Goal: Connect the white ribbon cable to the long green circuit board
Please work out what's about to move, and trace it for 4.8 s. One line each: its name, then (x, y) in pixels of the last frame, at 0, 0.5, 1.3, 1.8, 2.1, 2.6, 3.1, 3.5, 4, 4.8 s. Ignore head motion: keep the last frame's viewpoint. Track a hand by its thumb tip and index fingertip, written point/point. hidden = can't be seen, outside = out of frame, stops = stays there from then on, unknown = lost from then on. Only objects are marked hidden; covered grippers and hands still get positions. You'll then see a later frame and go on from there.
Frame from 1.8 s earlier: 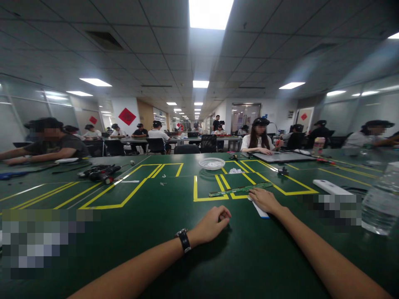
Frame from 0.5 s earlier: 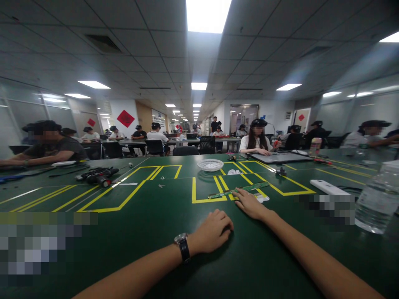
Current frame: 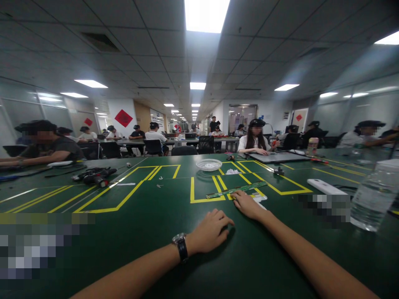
long green circuit board: (237, 189) (237, 190) (230, 199) (231, 198) (232, 199) (233, 200) (231, 201) (219, 206) (212, 216) (210, 218)
white ribbon cable: (259, 200) (259, 200) (259, 200) (259, 200) (259, 200) (259, 200) (259, 200) (259, 200) (259, 200) (248, 204)
left hand: (230, 232)/(236, 226) (230, 232)/(236, 229) (231, 234)/(239, 232) (231, 234)/(236, 236) (228, 230)/(235, 229) (224, 218)/(228, 215) (220, 215)/(225, 211) (211, 200)/(209, 197) (206, 197)/(205, 195) (210, 199)/(212, 199)
right hand: (235, 201)/(231, 196) (230, 201)/(226, 192) (229, 204)/(229, 204) (228, 204)/(231, 197) (233, 204)/(232, 199) (237, 206)/(233, 195) (236, 203)/(232, 199) (228, 206)/(220, 202) (222, 204)/(219, 203) (248, 198)/(249, 197)

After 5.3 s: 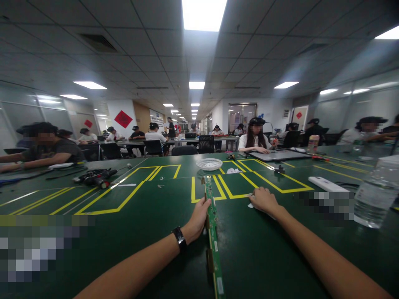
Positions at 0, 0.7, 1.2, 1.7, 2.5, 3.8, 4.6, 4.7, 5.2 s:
white ribbon cable: (252, 205) (237, 222) (238, 221) (238, 223) (238, 222) stops
left hand: (212, 199)/(216, 198) (215, 200)/(218, 198) (215, 200)/(220, 202) stops
right hand: (250, 196)/(254, 195) (222, 203)/(221, 202) (222, 202)/(222, 206) (221, 203)/(221, 208) stops

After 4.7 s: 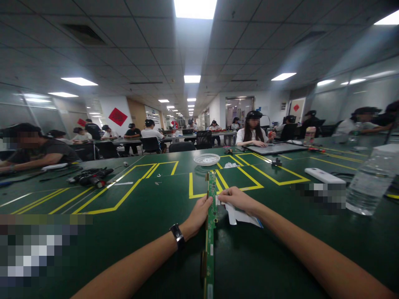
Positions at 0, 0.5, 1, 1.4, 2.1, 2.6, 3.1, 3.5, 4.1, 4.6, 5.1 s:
long green circuit board: (211, 216) (211, 216) (211, 216) (210, 216) (222, 214) (245, 182) (241, 184) (242, 182) (244, 173) stops
white ribbon cable: (239, 215) (238, 216) (237, 216) (235, 215) (246, 210) (261, 198) (254, 191) hidden hidden hidden (262, 191)
left hand: (215, 197)/(220, 198) (214, 196)/(219, 197) (214, 197)/(218, 198) (213, 197)/(217, 196) (208, 193)/(210, 193) (206, 195)/(207, 190) (215, 201)/(217, 199) (218, 204)/(220, 202) (223, 211)/(225, 211) (227, 222)/(231, 223) (228, 224)/(238, 213)
right hand: (218, 198)/(220, 203) (218, 198)/(219, 204) (217, 200)/(220, 206) (215, 199)/(219, 206) (225, 193)/(227, 198) (259, 183)/(263, 184) (253, 186)/(253, 185) (255, 184)/(255, 183) (255, 183)/(254, 183) (246, 179)/(242, 179) (215, 219)/(205, 211)

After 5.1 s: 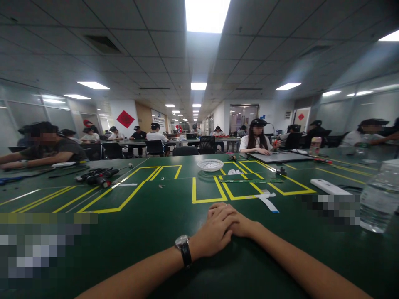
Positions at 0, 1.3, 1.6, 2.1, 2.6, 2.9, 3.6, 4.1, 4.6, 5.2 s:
long green circuit board: (249, 180) (249, 180) (249, 180) (249, 180) (249, 180) (249, 180) (249, 180) (249, 180) (243, 180) (241, 181)
left hand: (232, 232)/(242, 221) (228, 219)/(232, 211) (231, 225)/(237, 216) (233, 227)/(239, 218) (235, 232)/(241, 225) (227, 219)/(233, 211) (233, 238)/(240, 234) (233, 237)/(238, 235) (231, 235)/(236, 234) (234, 237)/(235, 234)
right hand: (218, 227)/(208, 217) (220, 233)/(218, 236) (226, 247)/(229, 243) (230, 253)/(228, 248) (245, 263)/(232, 256) (221, 242)/(222, 238) (236, 200)/(235, 193) (243, 195)/(245, 192) (236, 190)/(235, 182) (232, 186)/(234, 184)

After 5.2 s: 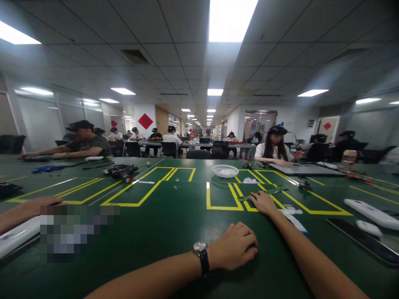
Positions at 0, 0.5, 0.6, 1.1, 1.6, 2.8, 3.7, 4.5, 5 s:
long green circuit board: (264, 193) (256, 200) (255, 206) (255, 212) (250, 216) (229, 228) (234, 229) (239, 232) (242, 232)
white ribbon cable: (292, 218) (292, 218) (292, 218) (292, 218) (292, 218) (284, 213) (283, 220) (262, 247) (264, 248)
left hand: (258, 254)/(258, 251) (255, 247)/(257, 244) (247, 235)/(252, 234) (237, 223)/(241, 219) (229, 209)/(229, 208) (233, 210)/(230, 213) (236, 210)/(234, 218) (238, 212)/(239, 214) (239, 212)/(239, 214)
right hand: (250, 196)/(251, 194) (250, 205)/(249, 204) (250, 206)/(249, 206) (250, 209)/(256, 212) (249, 214)/(246, 212) (285, 212)/(287, 211) (284, 211)/(285, 210) (243, 217)/(247, 226) (242, 218)/(247, 228)

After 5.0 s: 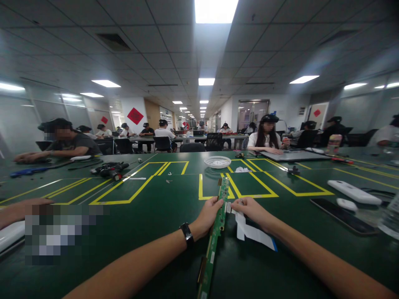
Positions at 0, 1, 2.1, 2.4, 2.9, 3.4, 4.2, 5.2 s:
long green circuit board: (219, 219) (220, 221) (242, 211) (251, 192) (256, 190) (259, 189) (254, 179) (254, 179)
white ribbon cable: (250, 231) (251, 233) (273, 211) (281, 205) (276, 208) stops
left hand: (226, 200)/(227, 201) (227, 202)/(228, 202) (215, 196)/(214, 192) (214, 196)/(213, 192) (224, 205)/(224, 198) (228, 212)/(229, 204) (232, 214)/(234, 212) (231, 218)/(236, 220)
right hand: (230, 204)/(235, 214) (229, 209)/(232, 216) (255, 193)/(259, 201) (277, 190)/(279, 197) (268, 195)/(267, 193) (269, 194)/(267, 192) (269, 194)/(266, 190) (273, 191)/(268, 190)

